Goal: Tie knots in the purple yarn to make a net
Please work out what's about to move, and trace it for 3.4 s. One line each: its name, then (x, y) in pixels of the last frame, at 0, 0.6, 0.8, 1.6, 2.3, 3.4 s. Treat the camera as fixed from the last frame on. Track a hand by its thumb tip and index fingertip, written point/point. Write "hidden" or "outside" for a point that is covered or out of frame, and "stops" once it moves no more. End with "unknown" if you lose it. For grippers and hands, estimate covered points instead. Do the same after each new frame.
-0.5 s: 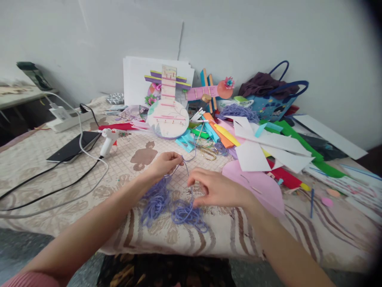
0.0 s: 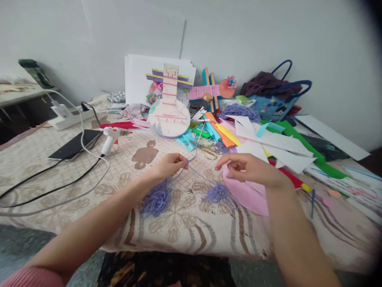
purple yarn bundle: (159, 190) (159, 190) (159, 190) (159, 190) (159, 190) (168, 164)
left hand: (190, 162)/(187, 167) (190, 167)/(188, 170) (189, 168)/(188, 170) (187, 166)/(187, 169) (190, 174)/(190, 177) (159, 159)/(165, 157)
right hand: (224, 175)/(215, 169) (192, 171)/(188, 170) (189, 171)/(188, 173) (189, 171)/(191, 174) (191, 166)/(196, 169) (192, 163)/(194, 167)

